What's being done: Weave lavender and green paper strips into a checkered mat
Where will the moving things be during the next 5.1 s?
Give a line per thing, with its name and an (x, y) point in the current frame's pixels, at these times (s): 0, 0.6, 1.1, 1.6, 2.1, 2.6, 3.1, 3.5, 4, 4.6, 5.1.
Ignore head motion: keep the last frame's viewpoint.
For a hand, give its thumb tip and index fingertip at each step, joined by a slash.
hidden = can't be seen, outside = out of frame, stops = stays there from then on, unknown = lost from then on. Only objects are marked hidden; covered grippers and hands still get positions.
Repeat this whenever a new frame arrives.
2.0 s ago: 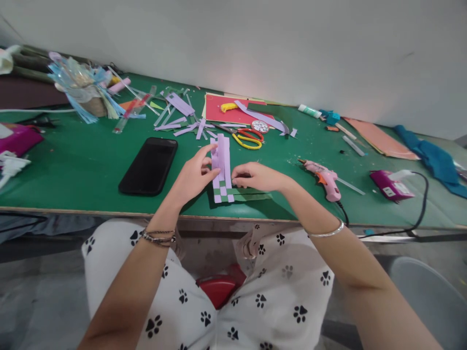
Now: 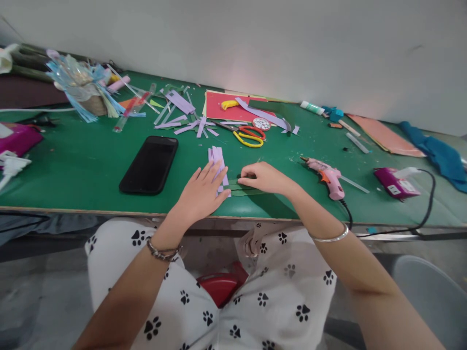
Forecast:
pink hot glue gun: (327, 175) (327, 175) (327, 175) (327, 175) (327, 175) (327, 174) (292, 162) (263, 167) (263, 169) (264, 168) (277, 169)
left hand: (227, 189)/(226, 169) (230, 193)/(231, 174) (230, 192)/(233, 175) (231, 193)/(232, 175) (233, 178)/(235, 179) (218, 165)/(220, 172) (216, 166)/(211, 178) (213, 163)/(210, 175) stops
right hand: (238, 181)/(245, 186) (250, 182)/(257, 190) (256, 182)/(265, 194) (254, 176)/(255, 185) (240, 167)/(243, 175) (325, 184)/(331, 185) (287, 178)/(297, 172) (264, 183)/(274, 172) (266, 183)/(272, 177) (268, 183)/(273, 178) (281, 182)/(285, 176)

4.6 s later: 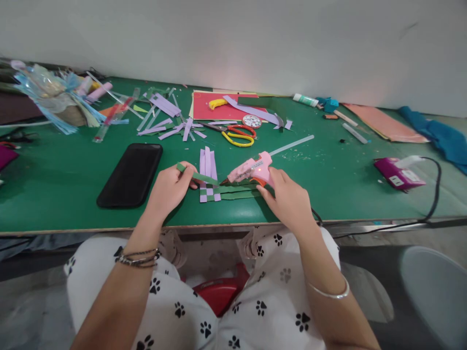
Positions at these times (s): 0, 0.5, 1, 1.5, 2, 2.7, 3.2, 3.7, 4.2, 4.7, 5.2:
pink hot glue gun: (252, 170) (266, 170) (274, 170) (283, 170) (291, 172) (304, 170) (322, 173) (327, 176) stops
left hand: (192, 168)/(196, 178) (193, 168)/(197, 178) (192, 167)/(196, 177) (191, 167)/(194, 176) (191, 166)/(195, 175) (190, 166)/(194, 175) (194, 164)/(195, 175) (198, 168)/(205, 179) (207, 185)/(212, 182) (212, 188)/(214, 184) (213, 189)/(217, 184)
right hand: (259, 185)/(265, 179) (272, 183)/(277, 176) (280, 183)/(284, 179) (288, 185)/(292, 179) (294, 187)/(297, 183) (303, 185)/(311, 183) (310, 173)/(318, 168) (207, 175)/(205, 176) (240, 168)/(237, 170) (248, 175)/(245, 173) (254, 175)/(250, 175)

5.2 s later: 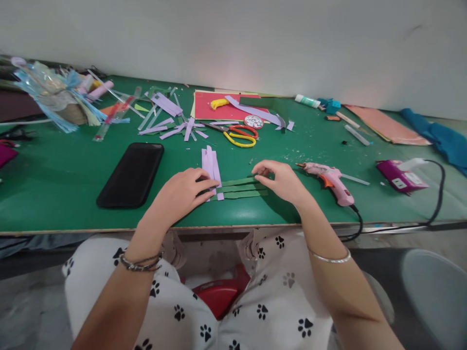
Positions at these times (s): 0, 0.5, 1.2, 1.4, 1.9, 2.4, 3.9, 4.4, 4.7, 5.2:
right hand: (256, 176)/(252, 176) (257, 176)/(252, 175) (261, 178)/(259, 181) (260, 178)/(258, 181) (258, 176)/(256, 180) (260, 173)/(259, 175) (261, 178)/(262, 182) (261, 180)/(261, 182) stops

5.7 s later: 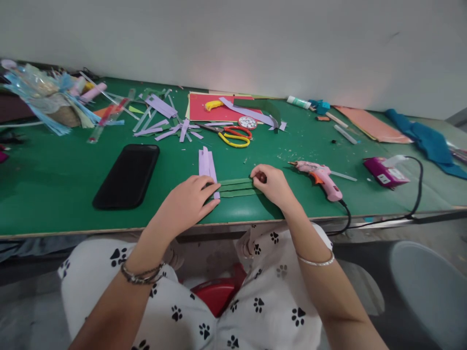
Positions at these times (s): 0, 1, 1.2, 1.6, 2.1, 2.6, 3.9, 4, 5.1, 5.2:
left hand: (219, 198)/(219, 186) (217, 203)/(218, 189) (217, 202)/(218, 189) (216, 202)/(218, 188) (216, 202)/(219, 188) (216, 196)/(213, 180) (212, 190)/(217, 174) (212, 186)/(210, 158) (191, 172)/(198, 174) (193, 172)/(200, 174)
right hand: (256, 181)/(252, 181) (227, 200)/(236, 180) (248, 192)/(254, 178) (245, 186)/(244, 168) (253, 177)/(249, 179) (219, 197)/(217, 179) (222, 197)/(218, 168) (224, 192)/(220, 172) (258, 156)/(251, 162) (259, 157)/(250, 165)

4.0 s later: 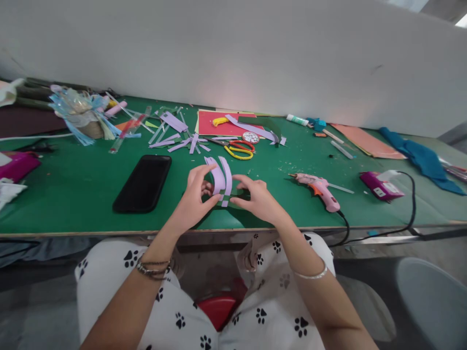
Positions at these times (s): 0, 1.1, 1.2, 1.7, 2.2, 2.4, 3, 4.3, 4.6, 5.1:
lavender and green woven paper mat: (225, 190) (224, 191) (224, 188) (230, 142) (227, 195) (227, 195) (231, 194) (232, 196) (227, 192) (226, 194)
left hand: (220, 194)/(219, 169) (203, 181)/(209, 182) (205, 180)/(210, 182) (211, 142)/(212, 145) (211, 217)/(216, 195) (218, 235)/(223, 202) (223, 209)/(217, 190) (222, 183)/(212, 168) (219, 175)/(218, 175) (216, 172)/(212, 168)
right hand: (230, 200)/(226, 182) (261, 168)/(255, 173) (262, 169)/(254, 176) (270, 170)/(262, 178) (287, 171)/(277, 181) (329, 165)/(314, 170) (282, 182)/(273, 182) (210, 159)/(205, 155) (220, 161)/(218, 151) (221, 162)/(230, 164)

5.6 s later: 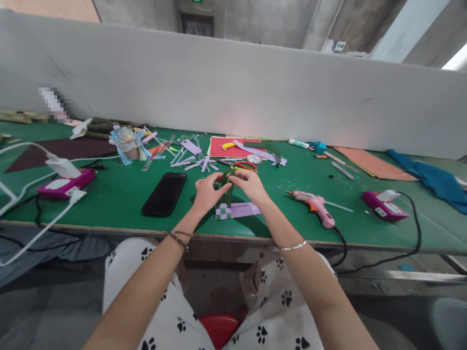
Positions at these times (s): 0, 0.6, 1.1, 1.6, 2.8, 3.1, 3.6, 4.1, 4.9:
lavender and green woven paper mat: (230, 204) (230, 206) (230, 206) (229, 203) (226, 210) (224, 212) stops
left hand: (230, 185)/(227, 183) (231, 187)/(221, 193) (231, 188)/(221, 195) (228, 187)/(219, 195) (224, 195)/(216, 201) (222, 190)/(222, 176) (231, 182)/(232, 186) (235, 182)/(235, 187) (231, 180)/(231, 187)
right hand: (228, 177)/(231, 179) (227, 169)/(233, 177) (229, 167)/(236, 176) (228, 185)/(230, 187) (232, 177)/(231, 178) (230, 185)/(230, 186) (237, 181)/(235, 184) (237, 182)/(235, 185) (236, 187)/(234, 190)

